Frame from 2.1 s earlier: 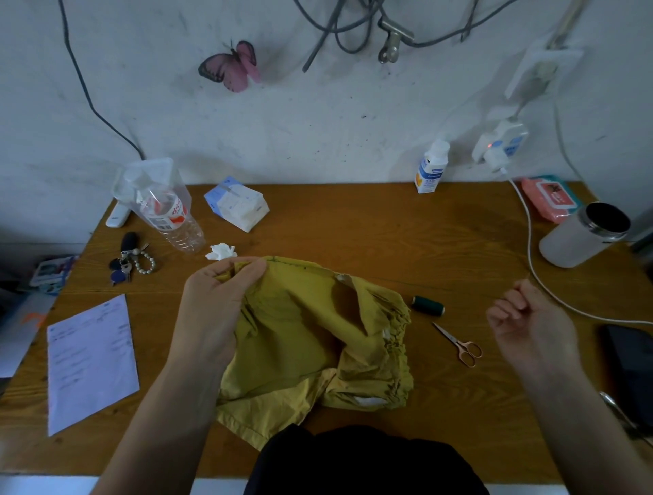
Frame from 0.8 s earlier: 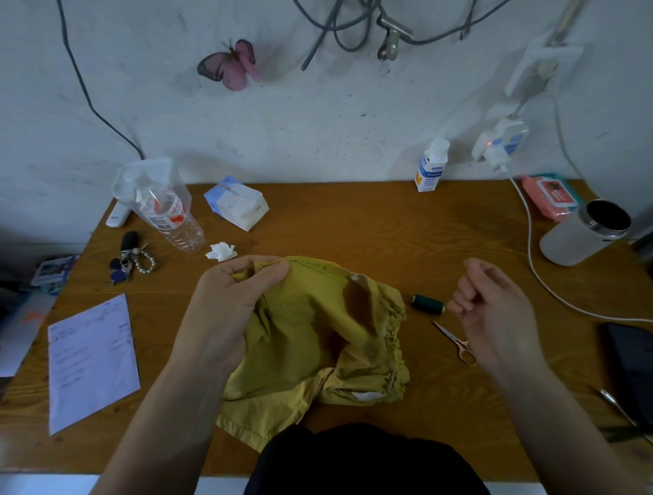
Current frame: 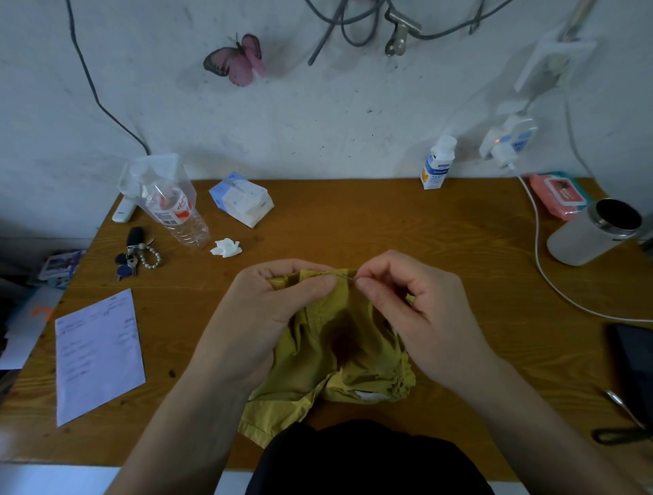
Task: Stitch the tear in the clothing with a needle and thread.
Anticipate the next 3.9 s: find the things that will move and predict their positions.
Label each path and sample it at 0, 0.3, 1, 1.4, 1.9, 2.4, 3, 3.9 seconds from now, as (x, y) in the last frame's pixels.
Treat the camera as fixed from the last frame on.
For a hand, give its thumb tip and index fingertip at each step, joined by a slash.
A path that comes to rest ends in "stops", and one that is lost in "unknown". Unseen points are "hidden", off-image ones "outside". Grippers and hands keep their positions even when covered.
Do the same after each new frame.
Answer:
mustard yellow shorts: (326, 345) (327, 345) (337, 352) (342, 354) (334, 354) (337, 356) (336, 358) (331, 360)
sewing needle with dark thread: (349, 278) (350, 280) (361, 288) (362, 288) (376, 297) (382, 302) (375, 296) (361, 281)
left hand: (336, 287)/(348, 281) (338, 287)/(349, 281) (348, 286)/(357, 290) (358, 289)/(368, 285) (372, 300)/(369, 298) (376, 313)/(381, 311) (378, 315)/(387, 312) (371, 299)/(378, 301)
right hand: (358, 278)/(349, 286) (358, 279)/(351, 288) (364, 287)/(354, 295) (365, 287)/(349, 283) (381, 300)/(366, 304) (385, 314)/(379, 318) (373, 287)/(368, 294) (366, 270)/(360, 280)

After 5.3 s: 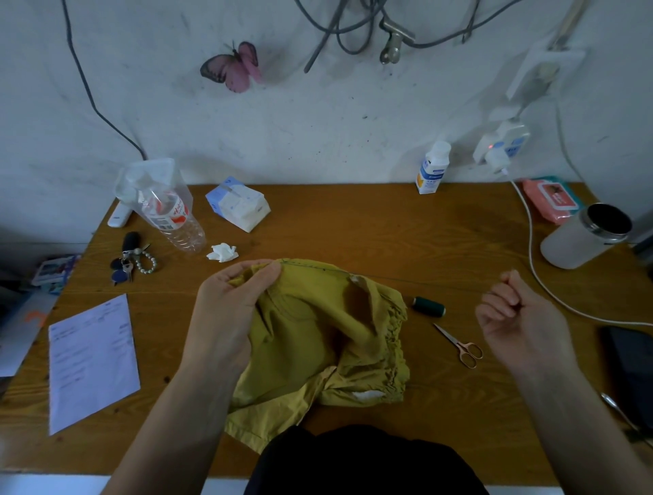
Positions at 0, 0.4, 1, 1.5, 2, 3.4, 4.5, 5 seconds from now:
mustard yellow shorts: (314, 345) (310, 343) (308, 341) (323, 348) (326, 353) (342, 371) (331, 362) (332, 366)
sewing needle with dark thread: (509, 270) (521, 283) (529, 288) (397, 267) (348, 290) (359, 297) (374, 308) (377, 313)
left hand: (280, 266)/(288, 264) (271, 261)/(278, 259) (267, 259)/(270, 255) (316, 287)/(327, 280) (332, 292)/(346, 289) (358, 300)/(370, 303) (376, 320)/(374, 318) (373, 329)/(382, 327)
right hand: (513, 273)/(505, 273) (524, 287)/(518, 285) (530, 292)/(525, 290) (402, 275)/(393, 283) (359, 286)/(345, 287) (354, 298)/(349, 301) (379, 317)/(367, 321) (380, 316)/(382, 331)

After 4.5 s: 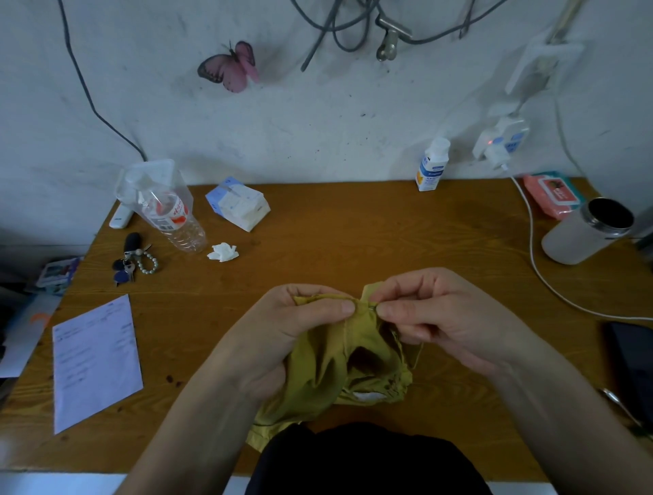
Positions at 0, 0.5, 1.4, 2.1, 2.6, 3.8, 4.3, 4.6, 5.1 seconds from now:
mustard yellow shorts: (326, 359) (328, 363) (322, 364) (324, 368) (325, 369) (327, 370) (257, 376) (254, 377) (318, 354)
sewing needle with dark thread: (369, 305) (372, 310) (361, 301) (353, 301) (353, 295) hidden (361, 259) (377, 245) (402, 221)
left hand: (371, 317)/(369, 315) (369, 326)/(378, 324) (362, 322)/(373, 321) (371, 319)/(378, 322) (369, 311)/(378, 324) (354, 302)/(365, 313) (353, 290)/(362, 300) (348, 291)/(357, 297) (319, 279)/(334, 281)
right hand: (375, 314)/(363, 318) (375, 312)/(377, 328) (376, 305)/(369, 314) (362, 287)/(356, 295) (364, 278)/(353, 294) unknown

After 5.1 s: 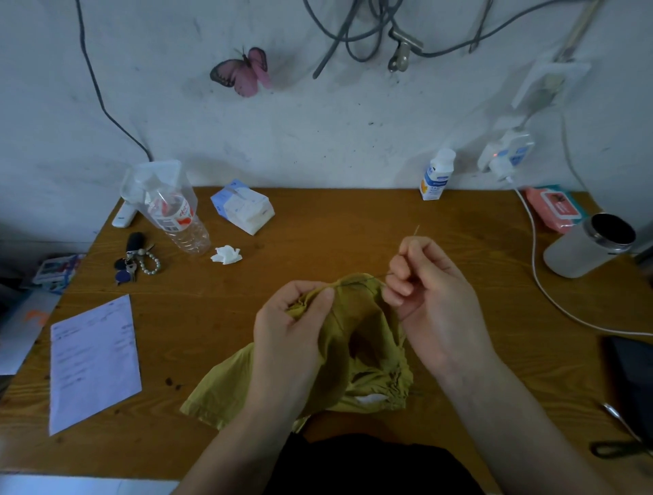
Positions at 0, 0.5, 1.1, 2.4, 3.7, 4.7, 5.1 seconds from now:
mustard yellow shorts: (329, 362) (318, 357) (315, 351) (319, 352) (333, 363) (264, 388) (263, 386)
sewing needle with dark thread: (416, 232) (470, 260) (507, 293) (476, 294) (366, 304) stops
left hand: (331, 286)/(346, 289) (302, 278)/(318, 278) (289, 268)/(304, 267) (304, 277)/(321, 273) (347, 297)/(365, 305) (362, 314)/(365, 307) (363, 314)/(365, 307)
right hand: (405, 247)/(401, 257) (468, 270)/(462, 271) (507, 300)/(501, 295) (478, 299)/(466, 297) (371, 300)/(357, 283) (380, 302)/(376, 314) (372, 303)/(366, 306)

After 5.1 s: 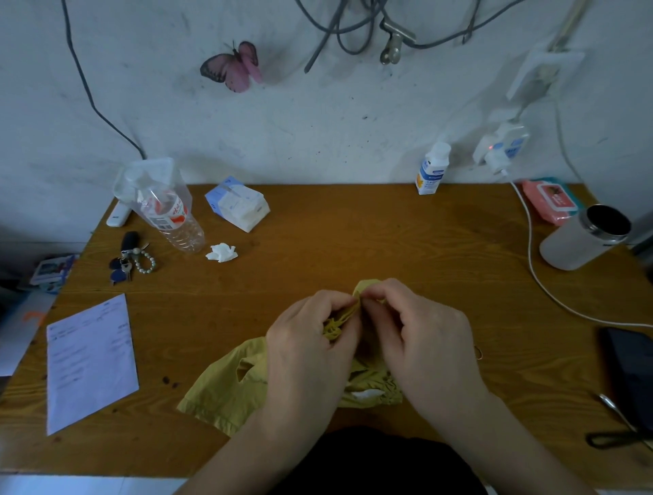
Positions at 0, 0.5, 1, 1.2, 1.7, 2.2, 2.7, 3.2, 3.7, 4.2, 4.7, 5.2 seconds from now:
mustard yellow shorts: (253, 383) (250, 382) (253, 383) (257, 383) (340, 367) (334, 368) (330, 366) (332, 371) (324, 368) (321, 365) (322, 370) (327, 376)
sewing needle with dark thread: (360, 297) (369, 295) (368, 306) (371, 308) (367, 300) (369, 305) (375, 319) (377, 322) (364, 309) (340, 293) (359, 301) (352, 298)
left hand: (354, 309)/(356, 302) (354, 304)/(356, 293) (359, 315)/(355, 308) (367, 318)/(362, 308) (358, 297)/(365, 295) (356, 295)/(368, 287) (368, 321)/(376, 319) (372, 331)/(379, 325) (359, 319)/(371, 315) (357, 314)/(368, 313) (363, 317)/(374, 319) (365, 305)/(378, 316)
right hand: (363, 298)/(357, 302) (365, 302)/(364, 302) (375, 318)/(371, 323) (373, 315)/(366, 319) (374, 303)/(360, 307) (376, 311)/(358, 308) (388, 322)/(368, 326) (389, 320)/(381, 343) (373, 316)/(376, 323) (370, 307)/(370, 307) (366, 295)/(362, 288) (363, 285)/(355, 293)

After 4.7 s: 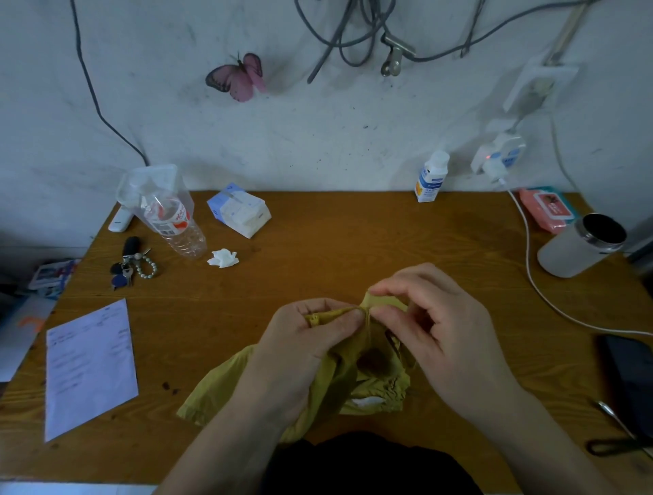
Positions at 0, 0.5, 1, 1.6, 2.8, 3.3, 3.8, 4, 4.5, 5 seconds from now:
mustard yellow shorts: (326, 374) (330, 380) (332, 377) (333, 381) (310, 357) (308, 354) (306, 352) (310, 355) (321, 367) (322, 367)
sewing needle with dark thread: (362, 306) (355, 303) (349, 301) (359, 295) (509, 278) (516, 299) (513, 304) (493, 298) (367, 294) (354, 299)
left hand: (367, 322)/(378, 324) (368, 310)/(381, 321) (365, 317)/(378, 317) (363, 316)/(378, 320) (272, 271)/(284, 272) (260, 265)/(272, 265) (261, 264)/(271, 260) (285, 273)/(296, 269) (333, 293)/(350, 292) (336, 296)/(351, 298)
right hand: (370, 300)/(365, 293) (366, 290)/(358, 298) (358, 286)/(352, 293) (361, 291)/(354, 308) (506, 289)/(503, 296) (516, 304)/(509, 307) (514, 307)/(507, 308) (497, 301)/(488, 301) (374, 301)/(365, 309) (364, 299)/(351, 304)

